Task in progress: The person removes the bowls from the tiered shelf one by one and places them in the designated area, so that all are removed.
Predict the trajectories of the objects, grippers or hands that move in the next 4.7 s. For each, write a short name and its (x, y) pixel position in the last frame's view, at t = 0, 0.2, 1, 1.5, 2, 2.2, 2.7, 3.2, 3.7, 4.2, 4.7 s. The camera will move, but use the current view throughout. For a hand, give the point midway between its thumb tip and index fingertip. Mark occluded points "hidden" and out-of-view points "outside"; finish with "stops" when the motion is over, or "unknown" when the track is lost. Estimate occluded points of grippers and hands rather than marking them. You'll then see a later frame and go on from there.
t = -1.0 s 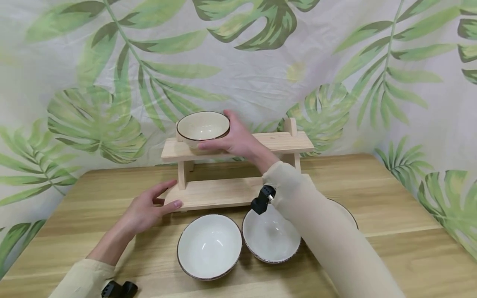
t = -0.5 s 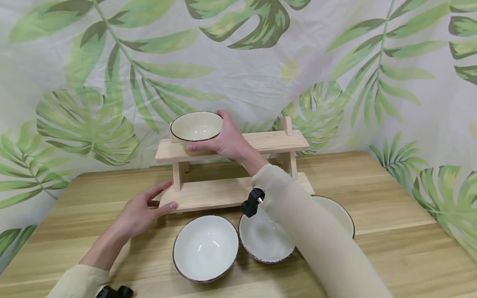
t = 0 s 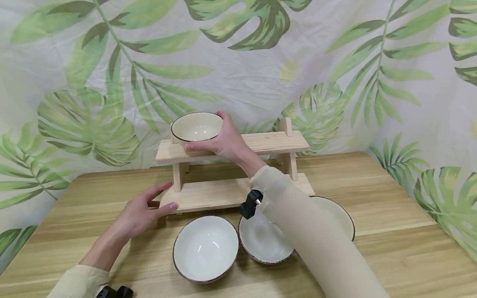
cream bowl with brown rim: (197, 130) (197, 131) (212, 132) (226, 137) (252, 142) (264, 147) (284, 155) (308, 159) (332, 172) (351, 183) (369, 194)
right hand: (196, 127) (195, 127) (212, 127) (224, 132) (250, 140) (260, 143) (280, 151) (302, 157) (326, 170) (346, 182) (364, 190)

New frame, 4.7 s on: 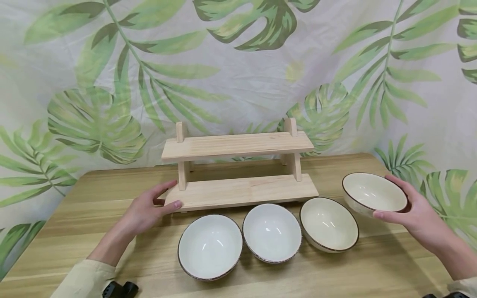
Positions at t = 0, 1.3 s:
cream bowl with brown rim: (374, 195) (373, 211)
right hand: (370, 191) (370, 208)

